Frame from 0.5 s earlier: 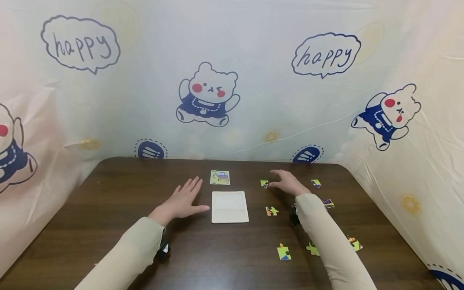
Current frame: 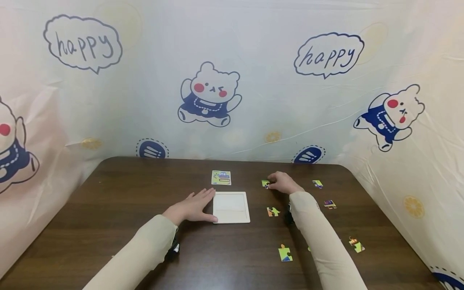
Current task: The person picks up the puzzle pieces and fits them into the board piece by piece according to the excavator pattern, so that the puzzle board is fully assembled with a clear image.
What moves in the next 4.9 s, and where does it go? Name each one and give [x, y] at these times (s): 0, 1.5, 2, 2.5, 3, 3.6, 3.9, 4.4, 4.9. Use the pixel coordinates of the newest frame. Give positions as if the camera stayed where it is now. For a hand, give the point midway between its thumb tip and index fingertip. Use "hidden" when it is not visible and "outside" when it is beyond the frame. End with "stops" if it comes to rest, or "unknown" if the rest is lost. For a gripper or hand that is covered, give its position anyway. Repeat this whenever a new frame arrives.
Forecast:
green corner puzzle piece with dark marking: [266, 184] [233, 191] [222, 198] stops
right hand: [262, 183] [229, 190] [219, 197] [217, 198] [216, 200] [241, 181] [264, 175] [283, 181] [286, 185]

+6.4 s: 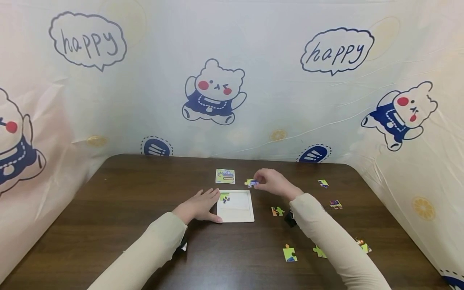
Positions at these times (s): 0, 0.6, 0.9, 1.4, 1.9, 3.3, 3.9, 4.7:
green and blue edge puzzle piece: [251, 183] [234, 195] stops
right hand: [248, 185] [231, 196] [230, 196] [229, 197] [228, 198] [231, 191] [283, 174] [315, 186]

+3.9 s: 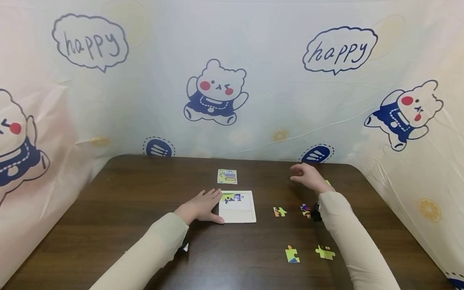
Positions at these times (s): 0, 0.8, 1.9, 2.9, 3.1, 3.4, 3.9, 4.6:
green corner puzzle piece with blue patch: [328, 183] [325, 184] [326, 188] [307, 184] [297, 183] [276, 183] [252, 193] [246, 197]
right hand: [285, 175] [318, 186] [320, 191] [303, 180] [294, 179] [272, 180] [248, 189] [241, 193]

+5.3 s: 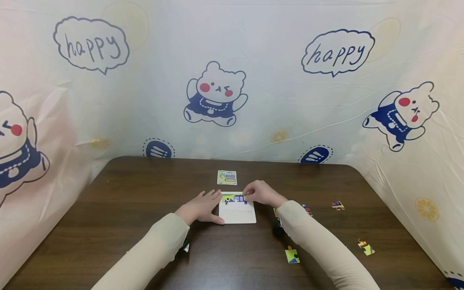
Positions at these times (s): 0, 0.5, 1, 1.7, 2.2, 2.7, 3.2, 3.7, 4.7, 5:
green and orange puzzle piece: [276, 213] [276, 213] [276, 213] [280, 213] [280, 213] [277, 211] [257, 205] [233, 206] [228, 206] [228, 206]
right hand: [237, 198] [243, 196] [261, 203] [275, 214] [277, 215] [274, 212] [253, 206] [230, 207] [224, 209] [224, 209]

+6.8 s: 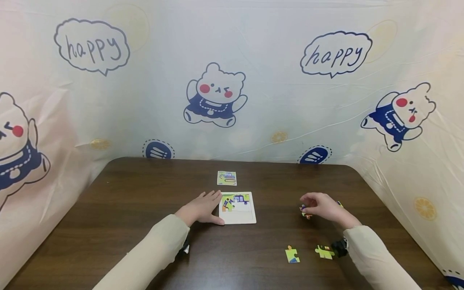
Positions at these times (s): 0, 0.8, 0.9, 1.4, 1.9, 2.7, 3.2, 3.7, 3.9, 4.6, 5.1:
purple, blue and red puzzle piece: [306, 212] [306, 211] [306, 211] [306, 211] [297, 208] [259, 204] [242, 205] [238, 206] stops
right hand: [295, 207] [302, 214] [303, 214] [303, 214] [295, 210] [257, 206] [239, 205] [234, 208] [234, 207] [230, 209] [237, 203]

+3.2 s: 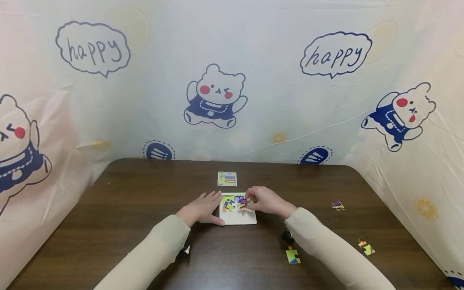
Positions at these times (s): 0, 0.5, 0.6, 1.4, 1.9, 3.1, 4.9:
right hand: [240, 205] [235, 208] [235, 208] [230, 209] [237, 203] [321, 196] [338, 209]

